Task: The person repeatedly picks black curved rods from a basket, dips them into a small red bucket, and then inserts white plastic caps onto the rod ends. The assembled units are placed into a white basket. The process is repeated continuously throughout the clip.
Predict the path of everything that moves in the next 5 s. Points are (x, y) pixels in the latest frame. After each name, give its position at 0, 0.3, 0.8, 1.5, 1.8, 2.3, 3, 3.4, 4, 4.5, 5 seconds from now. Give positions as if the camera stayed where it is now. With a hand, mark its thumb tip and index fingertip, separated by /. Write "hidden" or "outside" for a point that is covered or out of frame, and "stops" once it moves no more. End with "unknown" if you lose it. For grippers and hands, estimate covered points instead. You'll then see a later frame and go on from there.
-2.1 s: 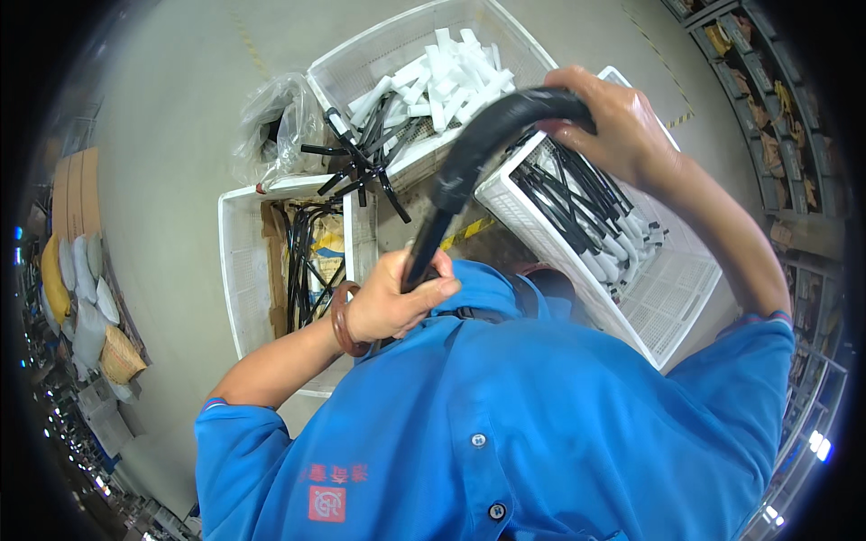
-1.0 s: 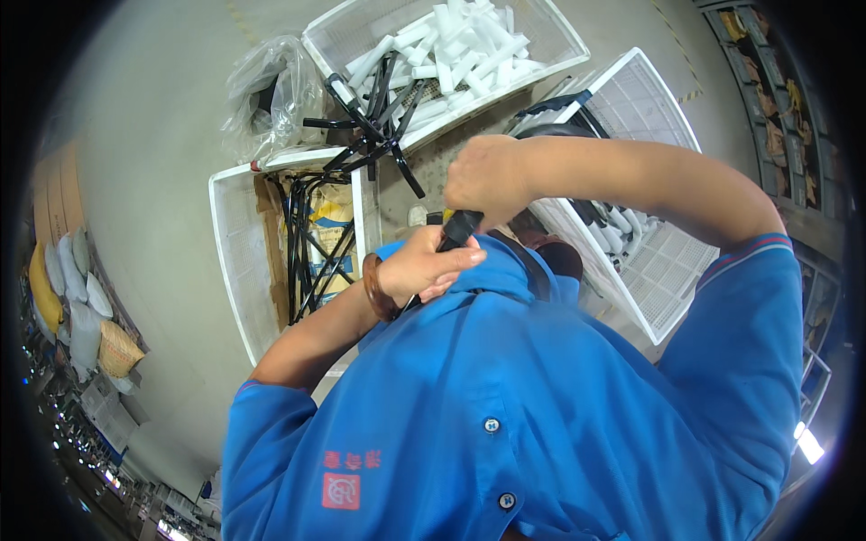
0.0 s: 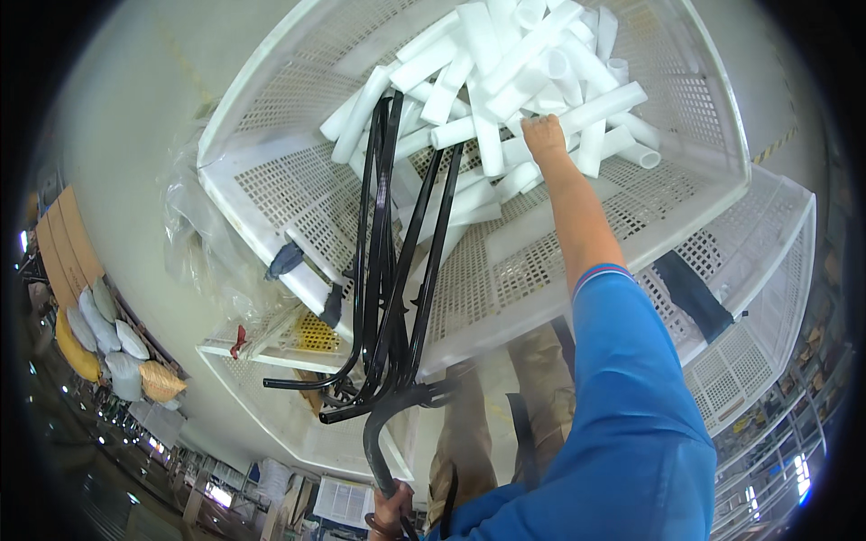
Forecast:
curved black metal rod: (391, 496) (363, 492) outside outside outside outside outside outside outside outside (704, 460)
black foam grip tube: (375, 419) (340, 407) (243, 498) outside outside outside outside outside hidden hidden hidden
white foam sleeve: (480, 124) (502, 184) (664, 419) (698, 526) (688, 533) outside outside outside outside outside (704, 494)
left hand: (404, 485)/(408, 494) (379, 483)/(385, 493) outside outside outside outside outside outside outside outside (591, 499)/(590, 483)
right hand: (535, 142)/(527, 132) (558, 208)/(554, 187) (665, 438)/(706, 428) (697, 540)/(688, 513) (710, 537)/(703, 530) outside outside outside outside outside (698, 500)/(706, 496)

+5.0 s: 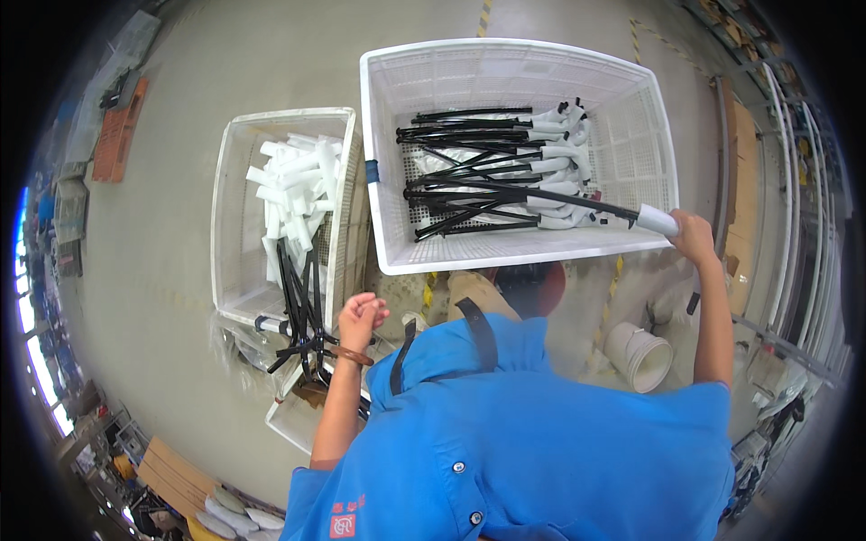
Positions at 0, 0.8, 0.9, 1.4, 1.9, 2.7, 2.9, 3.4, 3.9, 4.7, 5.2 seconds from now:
curved black metal rod: hidden (322, 325) (322, 325) (306, 345) (337, 471) (448, 327) (435, 336) (432, 339) (484, 321) (517, 390) (529, 418)
black foam grip tube: hidden hidden hidden hidden hidden hidden hidden hidden (580, 320) (608, 340) (606, 396)
left hand: (375, 302)/(373, 296) (398, 396)/(399, 393) (403, 412)/(405, 409) (413, 433)/(415, 430) (370, 411)/(329, 395) (441, 352)/(430, 347) (416, 353)/(408, 355) (410, 357)/(406, 361) (476, 337)/(465, 337) (529, 402)/(514, 382) (543, 420)/(530, 404)
right hand: (668, 234)/(670, 221) (372, 330)/(364, 324) (354, 339)/(353, 328) (339, 339)/(348, 324) (438, 512)/(462, 504) (526, 307)/(530, 293) (521, 296)/(526, 283) (532, 295)/(531, 283) (578, 338)/(583, 317) (596, 344)/(597, 336) (591, 405)/(578, 390)

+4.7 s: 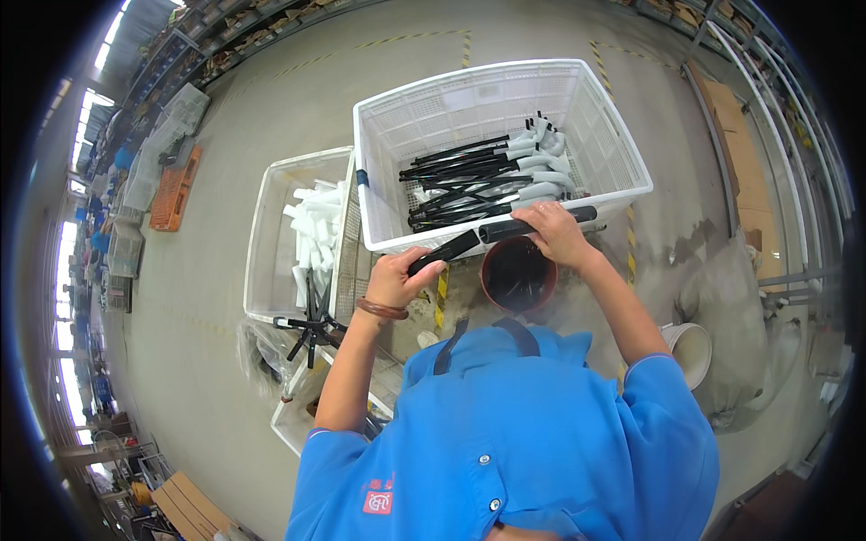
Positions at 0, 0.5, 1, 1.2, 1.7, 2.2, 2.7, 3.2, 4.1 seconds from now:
curved black metal rod: (430, 258) (445, 286) (453, 278) (430, 276) (419, 286) (419, 322) (319, 367) (295, 345) (282, 327)
black foam grip tube: (537, 223) (539, 264) (538, 249) (514, 241) (545, 176) (466, 186) (307, 263) (307, 291) (304, 339)
left hand: (440, 266)/(430, 256) (463, 292)/(450, 280) (501, 292)/(475, 264) (471, 291)/(452, 248) (429, 336)/(446, 309) (452, 337)/(455, 334) (334, 347)/(342, 347) (317, 340)/(319, 348) (293, 354)/(310, 345)
right hand: (531, 236)/(517, 215) (515, 266)/(508, 266) (488, 281)/(482, 258) (492, 258)/(482, 236) (528, 197)/(531, 167) (443, 261)/(438, 257) (324, 328)/(320, 326) (322, 336)/(319, 335) (347, 240)/(348, 231)

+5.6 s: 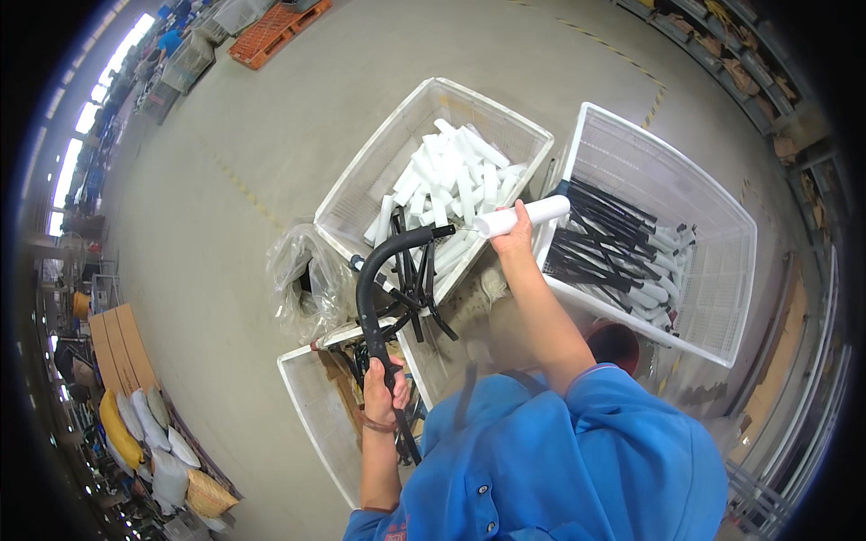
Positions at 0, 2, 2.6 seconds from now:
curved black metal rod: (386, 376) (520, 392) (513, 361)
black foam grip tube: (368, 270) (527, 367) hidden
white foam sleeve: (522, 216) (557, 286) (589, 170)
left hand: (369, 358)/(399, 362) (552, 388)/(540, 384) (563, 316)/(549, 308)
right hand: (518, 199)/(509, 204) (595, 257)/(571, 231) (590, 285)/(584, 262)

